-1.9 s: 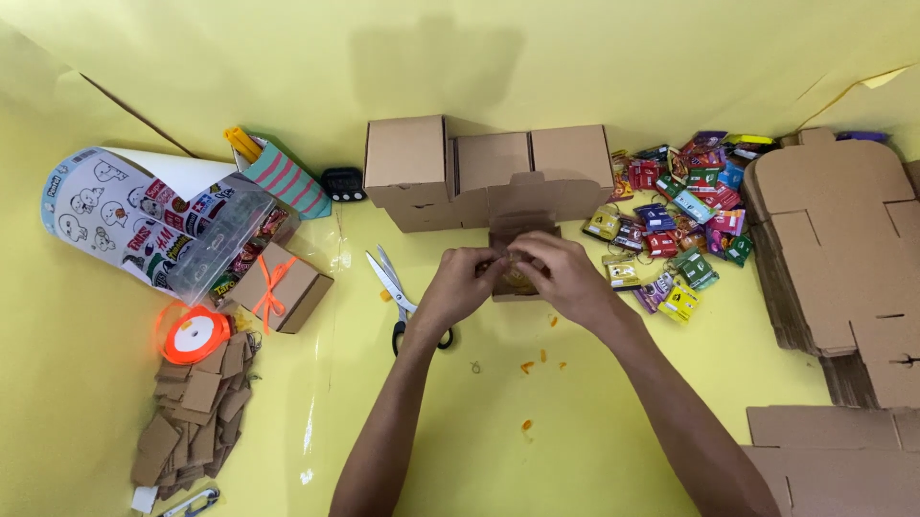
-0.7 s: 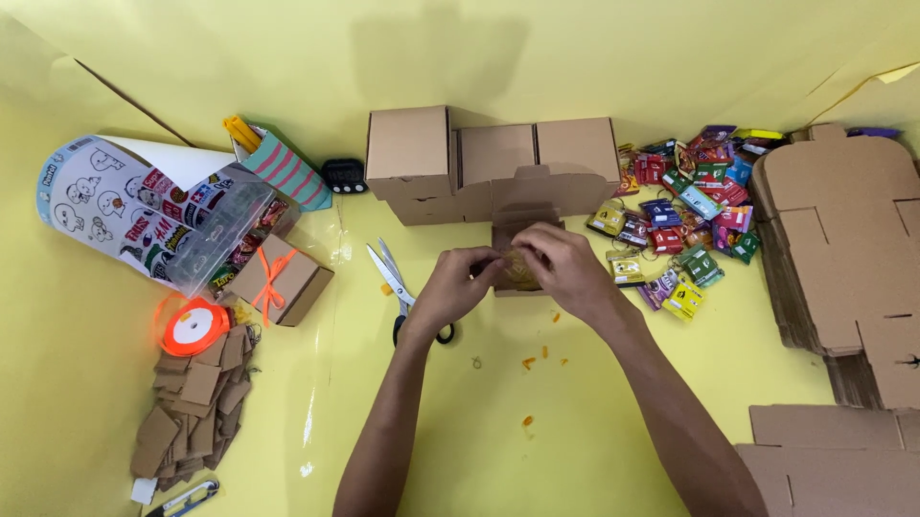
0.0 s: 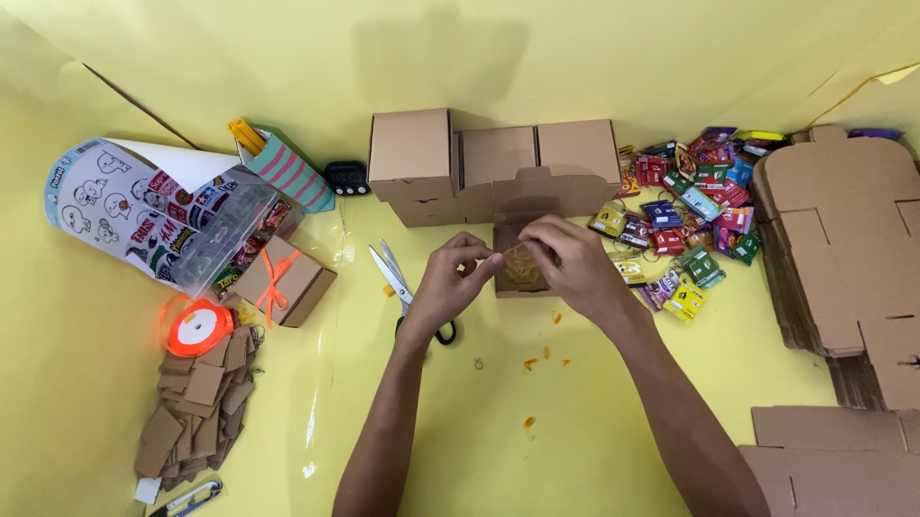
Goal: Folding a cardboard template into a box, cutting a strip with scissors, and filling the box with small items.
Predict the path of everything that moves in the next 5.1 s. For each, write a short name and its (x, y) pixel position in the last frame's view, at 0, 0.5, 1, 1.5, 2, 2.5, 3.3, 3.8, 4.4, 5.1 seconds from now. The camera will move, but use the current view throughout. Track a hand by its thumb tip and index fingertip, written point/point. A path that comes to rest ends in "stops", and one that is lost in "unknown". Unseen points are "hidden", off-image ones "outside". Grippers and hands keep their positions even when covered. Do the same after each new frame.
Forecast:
right hand: (529, 241)/(521, 241) (521, 251)/(506, 238) (532, 247)/(523, 240) (518, 259)/(506, 250) (517, 260)/(504, 246) (525, 250)/(514, 245) (523, 254)/(515, 246) (516, 260)/(505, 255) (517, 256)/(505, 248) (524, 253)/(505, 241)

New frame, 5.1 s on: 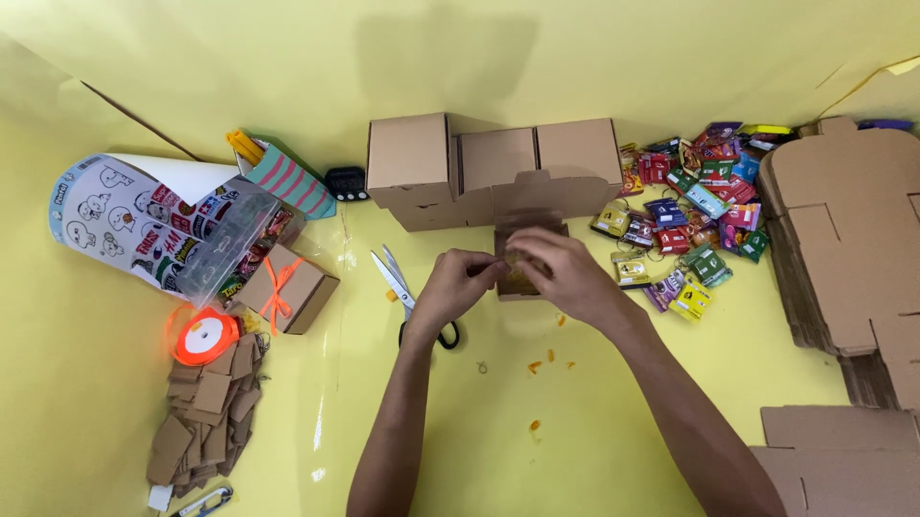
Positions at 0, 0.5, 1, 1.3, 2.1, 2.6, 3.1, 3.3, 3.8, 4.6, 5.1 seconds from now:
left hand: (497, 271)/(506, 274) (499, 271)/(505, 272) (504, 261)/(511, 258) (492, 269)/(503, 254) (516, 263)/(523, 249) (497, 275)/(504, 279) (506, 267)/(516, 267) (500, 267)/(507, 271) (502, 273)/(511, 276) (500, 271)/(507, 276) (489, 270)/(492, 262)
right hand: (523, 258)/(503, 247) (529, 256)/(514, 250) (518, 258)/(505, 251) (524, 251)/(514, 246) (521, 252)/(511, 247) (534, 254)/(527, 253) (518, 261)/(507, 253) (530, 248)/(521, 244) (519, 269)/(501, 254) (517, 265)/(503, 255) (530, 245)/(523, 244)

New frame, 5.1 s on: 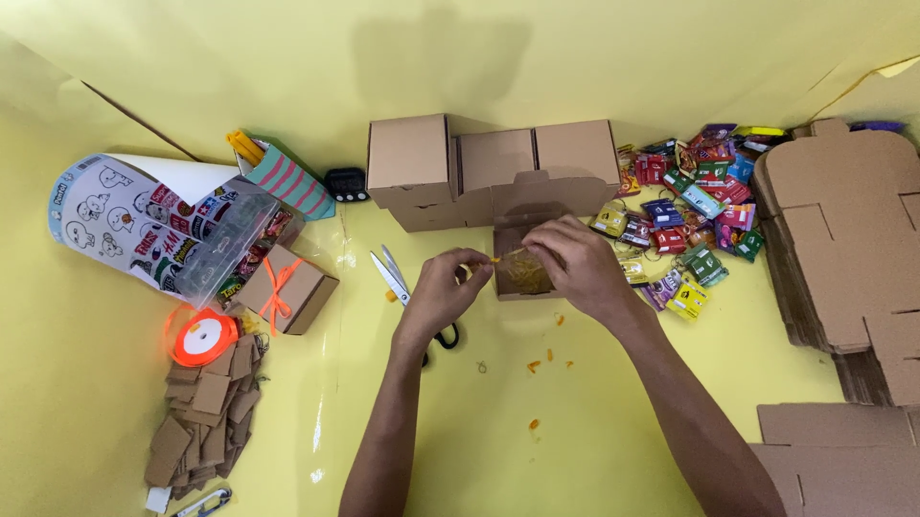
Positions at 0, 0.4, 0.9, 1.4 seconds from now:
left hand: (491, 269)/(493, 261) (511, 262)/(502, 231) (498, 273)/(506, 275) (499, 268)/(506, 272)

